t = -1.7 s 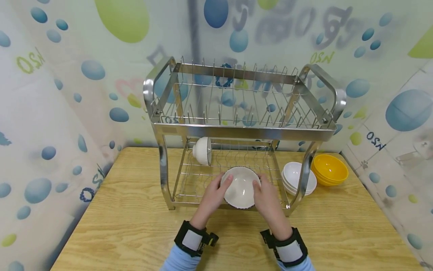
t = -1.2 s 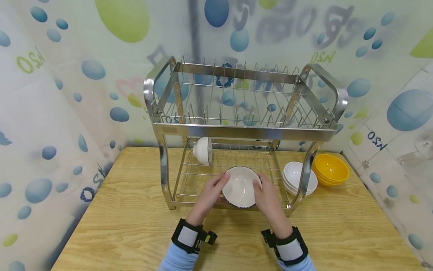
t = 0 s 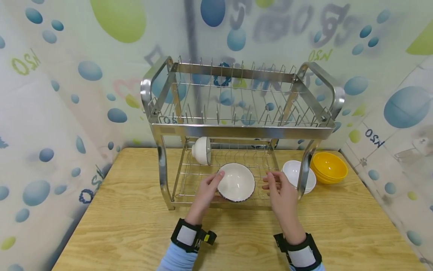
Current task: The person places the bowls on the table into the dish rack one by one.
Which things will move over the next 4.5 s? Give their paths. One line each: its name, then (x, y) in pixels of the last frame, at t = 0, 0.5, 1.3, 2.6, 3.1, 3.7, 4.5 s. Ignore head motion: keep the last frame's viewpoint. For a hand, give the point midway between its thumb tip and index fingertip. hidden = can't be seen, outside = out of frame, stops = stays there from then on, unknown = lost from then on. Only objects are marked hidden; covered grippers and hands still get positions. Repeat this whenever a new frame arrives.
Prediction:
white floral ceramic bowl with dark rim: (236, 182) (233, 180) (229, 177) (225, 174) (221, 166) (219, 155) (223, 148)
left hand: (221, 173) (218, 171) (213, 169) (209, 167) (206, 160) (207, 146) (218, 140)
right hand: (264, 173) (279, 178) (301, 183) (295, 183) stops

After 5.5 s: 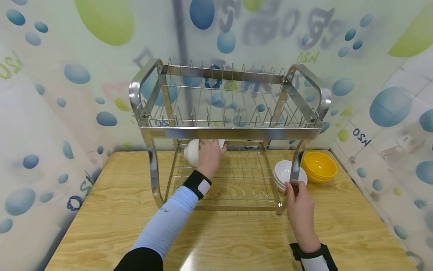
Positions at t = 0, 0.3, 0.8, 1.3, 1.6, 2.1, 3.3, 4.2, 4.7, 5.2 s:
white floral ceramic bowl with dark rim: (219, 145) (219, 145) (219, 145) (218, 146) (217, 147) (217, 148) (217, 151) (215, 153) stops
left hand: (216, 145) (216, 145) (215, 145) (214, 146) (214, 146) (214, 145) (211, 143) (210, 152) (203, 164) (199, 171)

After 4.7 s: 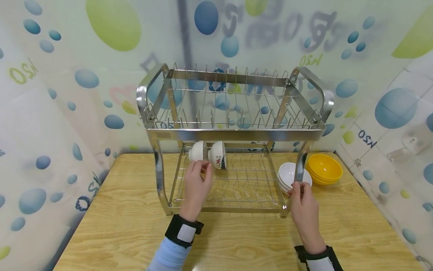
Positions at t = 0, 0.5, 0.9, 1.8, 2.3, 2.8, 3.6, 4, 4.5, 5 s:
left hand: (207, 165) (203, 173) (196, 173) (187, 175) stops
right hand: (292, 184) (297, 184) (302, 184) (315, 187) (311, 185) (305, 189) (307, 185) (308, 184) (309, 181) (311, 176)

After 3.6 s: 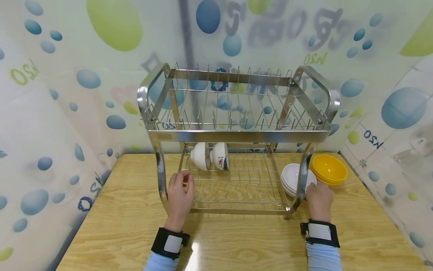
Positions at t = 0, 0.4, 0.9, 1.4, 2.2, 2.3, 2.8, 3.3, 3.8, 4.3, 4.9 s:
plain white bowl: (299, 178) (299, 178) (299, 179) (300, 179) (308, 177) (310, 178) (316, 180) (320, 183) (328, 188) (334, 193) (331, 196)
left hand: (187, 175) (188, 175) (188, 175) (187, 175) (190, 175) (190, 175) (191, 174) (193, 173) (197, 173) (203, 173) (207, 174)
right hand: (311, 187) (312, 186) (313, 182) (315, 178) (324, 176) (326, 175) (331, 176) (336, 178) (345, 183) (355, 185) (353, 187)

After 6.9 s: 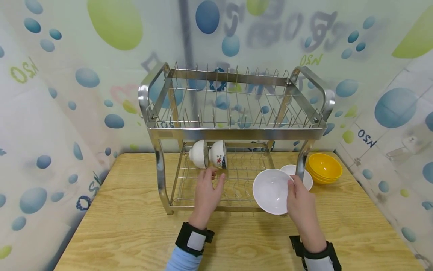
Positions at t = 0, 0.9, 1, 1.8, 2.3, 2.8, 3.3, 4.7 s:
plain white bowl: (274, 191) (251, 191) (249, 191) (240, 189) (237, 190) (236, 191) (234, 188) (231, 183)
right hand: (285, 179) (261, 179) (259, 179) (249, 176) (246, 178) (245, 179) (247, 178) (282, 182)

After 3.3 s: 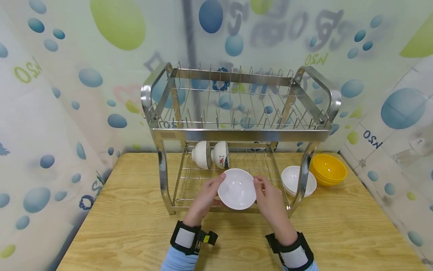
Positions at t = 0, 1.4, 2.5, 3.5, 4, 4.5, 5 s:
plain white bowl: (237, 189) (234, 184) (229, 182) (231, 175) (235, 162) (240, 154) (246, 147)
left hand: (224, 178) (219, 174) (213, 171) (217, 165) (225, 152) (236, 146) (246, 140)
right hand: (250, 179) (286, 184) (294, 189) (292, 190) stops

